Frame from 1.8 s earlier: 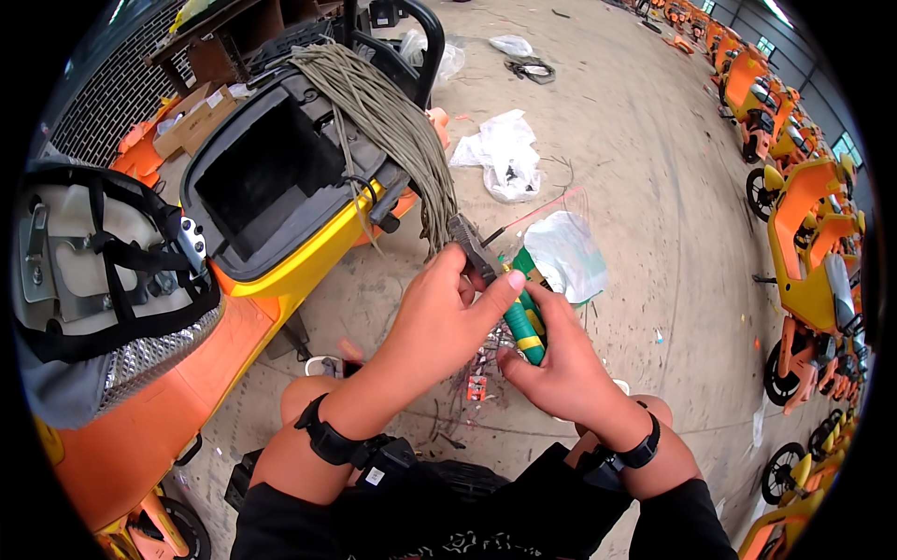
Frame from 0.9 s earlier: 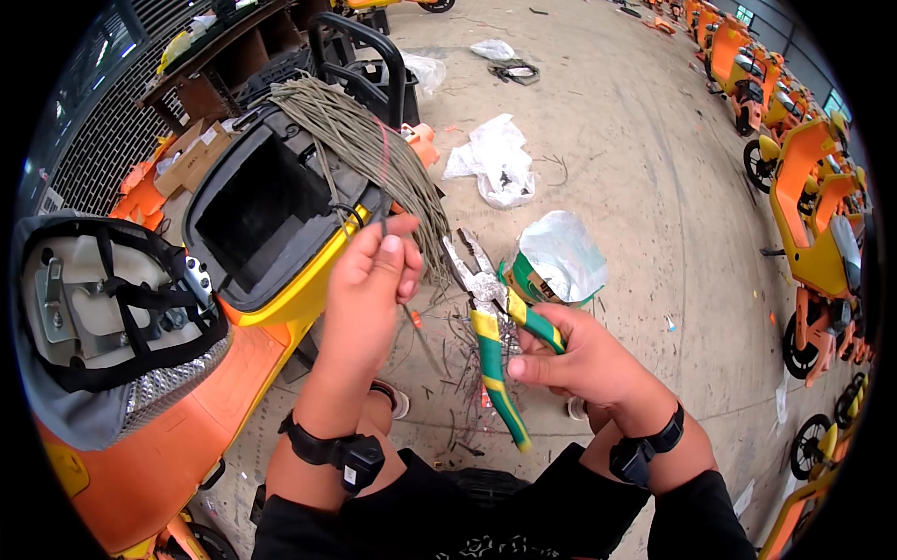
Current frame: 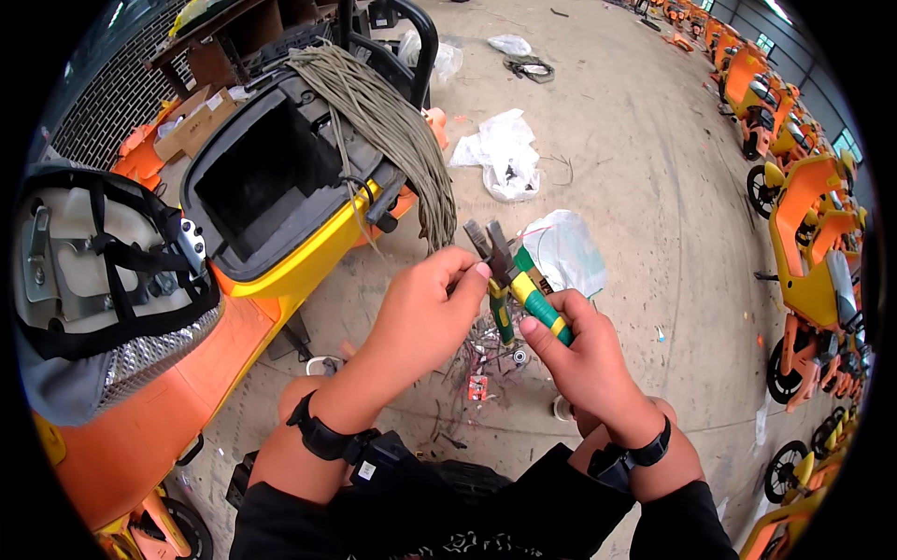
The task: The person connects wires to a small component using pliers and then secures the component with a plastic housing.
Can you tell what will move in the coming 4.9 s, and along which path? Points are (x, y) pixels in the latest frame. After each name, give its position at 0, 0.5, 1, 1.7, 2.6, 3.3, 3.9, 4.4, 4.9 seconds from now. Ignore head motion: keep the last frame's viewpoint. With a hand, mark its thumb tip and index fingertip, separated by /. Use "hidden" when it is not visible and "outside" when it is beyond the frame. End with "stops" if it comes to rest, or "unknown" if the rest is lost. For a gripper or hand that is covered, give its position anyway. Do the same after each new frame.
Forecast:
green and yellow pliers: (516, 287) (521, 289) (538, 307) (532, 307) (531, 308) (529, 309) (529, 309) (531, 308) (529, 300)
grey cable with red and black wires: (485, 260) (492, 265) (505, 279) (497, 280) (494, 280) (491, 284) (493, 284) (491, 284) (490, 273)
left hand: (482, 274)/(481, 282) (492, 272)/(484, 270) (500, 292)/(494, 287) (493, 296)/(487, 287) (493, 295)/(486, 287) (487, 296)/(482, 295) (488, 300)/(482, 297) (487, 296)/(480, 293) (491, 287)/(477, 280)
right hand: (523, 326)/(539, 318) (520, 335)/(531, 323) (535, 374)/(507, 307) (533, 367)/(506, 295) (530, 367)/(506, 296) (531, 366)/(502, 303) (534, 368)/(504, 304) (536, 369)/(504, 310) (534, 364)/(529, 361)

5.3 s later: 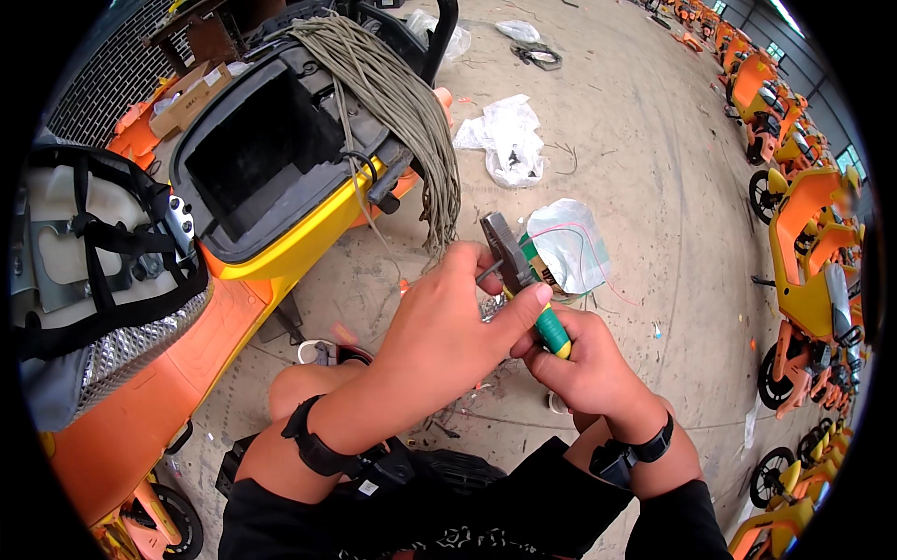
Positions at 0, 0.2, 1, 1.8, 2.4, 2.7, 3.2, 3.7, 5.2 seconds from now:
green and yellow pliers: (526, 287) (521, 286) (521, 289) (534, 284) (542, 293) (544, 299) (541, 293) (534, 287) (534, 294)
grey cable with red and black wires: (492, 269) (483, 267) (496, 272) (505, 252) (510, 267) (507, 276) (507, 270) stops
left hand: (532, 290)/(491, 277) (528, 283)/(508, 292) (538, 297)/(503, 291) (503, 268)/(491, 254) (508, 280)/(505, 304) (505, 281)/(512, 318) (504, 279)/(506, 307) (501, 271)/(497, 278) (498, 265)/(510, 290)
right hand: (532, 363)/(522, 356) (525, 369)/(517, 363) (514, 380)/(498, 360) (529, 362)/(518, 358) (542, 363)/(513, 336) (549, 360)/(514, 321) (546, 350)/(524, 334) stops

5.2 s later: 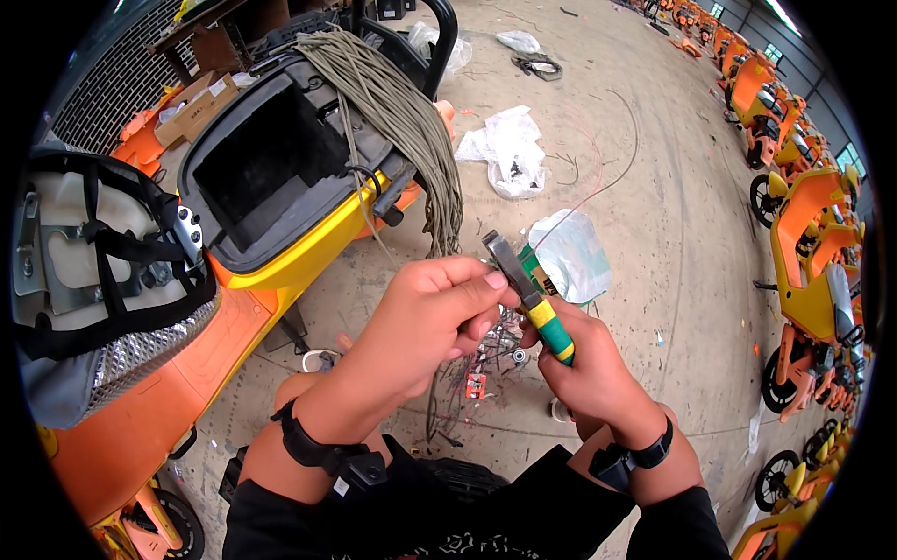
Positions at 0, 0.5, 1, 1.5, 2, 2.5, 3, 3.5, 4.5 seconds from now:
green and yellow pliers: (534, 304) (534, 296) (537, 303) (532, 295) (539, 301) (545, 313) (531, 291) (536, 305) (523, 288)
grey cable with red and black wires: (503, 277) (504, 273) (507, 278) (502, 270) (509, 278) (514, 295) (497, 268) (512, 284) (489, 266)
left hand: (498, 275)/(510, 300) (498, 277)/(501, 292) (500, 279)/(509, 303) (499, 277)/(502, 292) (504, 278)/(510, 306) (500, 292)/(513, 325) (500, 280)/(488, 274) (509, 287)/(504, 301) (490, 274)/(483, 274)
right hand: (545, 356)/(530, 339) (550, 348)/(538, 330) (546, 353)/(530, 336) (545, 346)/(536, 336) (544, 348)/(532, 321) (541, 340)/(527, 313) (543, 346)/(544, 342) (549, 358)/(549, 344) (538, 338)/(532, 325)

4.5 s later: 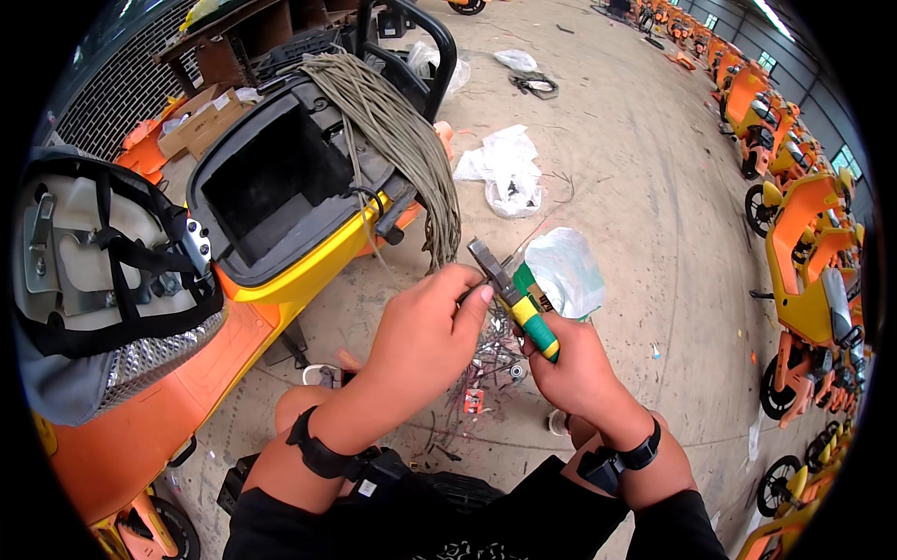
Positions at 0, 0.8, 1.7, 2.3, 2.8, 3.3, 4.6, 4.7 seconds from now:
green and yellow pliers: (517, 304) (529, 318) (525, 310) (532, 323) (524, 305) (525, 316) (518, 306) (518, 305)
grey cable with red and black wires: (485, 283) (499, 299) (499, 286) (509, 302) (497, 282) (500, 295) (486, 284) (487, 284)
left hand: (485, 290)/(479, 291) (489, 296)/(500, 319) (499, 295)/(487, 294) (499, 300)/(517, 322) (497, 292)/(486, 292) (487, 294)/(497, 314) (486, 293)/(482, 292) (487, 293)/(482, 290)
right hand: (532, 351)/(526, 339) (538, 362)/(523, 341) (544, 364)/(539, 357) (539, 359)/(535, 342) (540, 362)/(533, 353) (542, 364)/(525, 351) (538, 356)/(530, 338) (539, 356)/(531, 338)

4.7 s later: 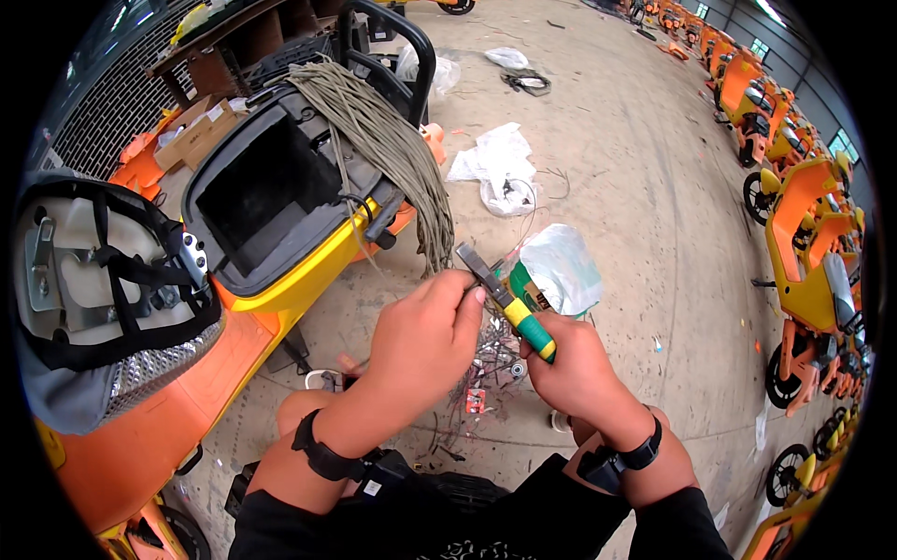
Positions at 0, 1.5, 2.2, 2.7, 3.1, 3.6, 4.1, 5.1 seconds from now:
green and yellow pliers: (510, 305) (518, 313) (512, 304) (524, 312) (534, 326) (519, 315) (513, 306) (519, 329)
grey cable with red and black wires: (475, 286) (487, 298) (479, 282) (490, 289) (493, 323) (483, 305) (482, 285) (481, 319)
left hand: (474, 294)/(470, 292) (481, 298)/(497, 323) (478, 291)/(468, 281) (492, 295)/(491, 311) (489, 311)/(504, 340) (476, 307)/(494, 332) (480, 296)/(467, 292) (469, 314)/(484, 335)
right hand: (532, 355)/(523, 337) (537, 354)/(524, 341) (534, 360)/(525, 354) (544, 364)/(535, 353) (546, 353)/(532, 331) (536, 352)/(526, 334) (535, 359)/(538, 347) (522, 349)/(510, 323)

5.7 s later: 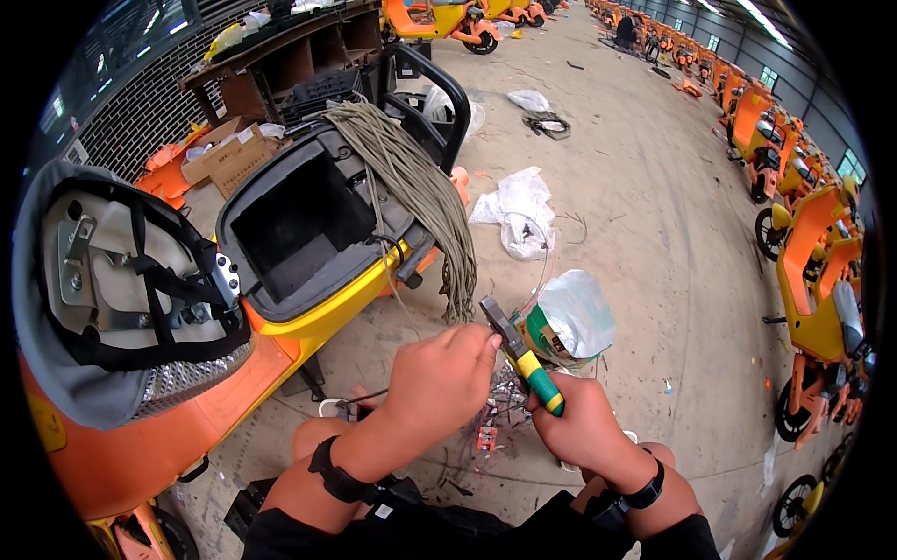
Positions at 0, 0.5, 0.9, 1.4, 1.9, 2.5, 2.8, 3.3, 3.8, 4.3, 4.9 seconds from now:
green and yellow pliers: (523, 357) (539, 372) (529, 356) (544, 364) (535, 353) (531, 350) (534, 350) (532, 353) (525, 347) (534, 363) (529, 347)
grey cable with red and black wires: (496, 333) (513, 357) (503, 332) (519, 347) (507, 330) (504, 330) (507, 326) (508, 334) (503, 325) (510, 342) (504, 327)
left hand: (496, 344)/(484, 340) (501, 350)/(514, 374) (502, 341)/(494, 335) (510, 342)/(521, 363) (509, 341)/(500, 340) (499, 332)/(508, 350) (503, 339)/(498, 333) (497, 330)/(509, 349) (506, 332)/(494, 331) (501, 343)/(511, 358) (507, 338)/(499, 329)
right hand: (535, 409)/(535, 403) (540, 395)/(535, 376) (537, 402)/(536, 389) (544, 394)/(535, 375) (546, 401)/(541, 390) (544, 395)/(545, 383) (546, 397)/(552, 388) (548, 397)/(539, 380) (544, 398)/(544, 386) (548, 405)/(539, 375) (542, 397)/(548, 389)

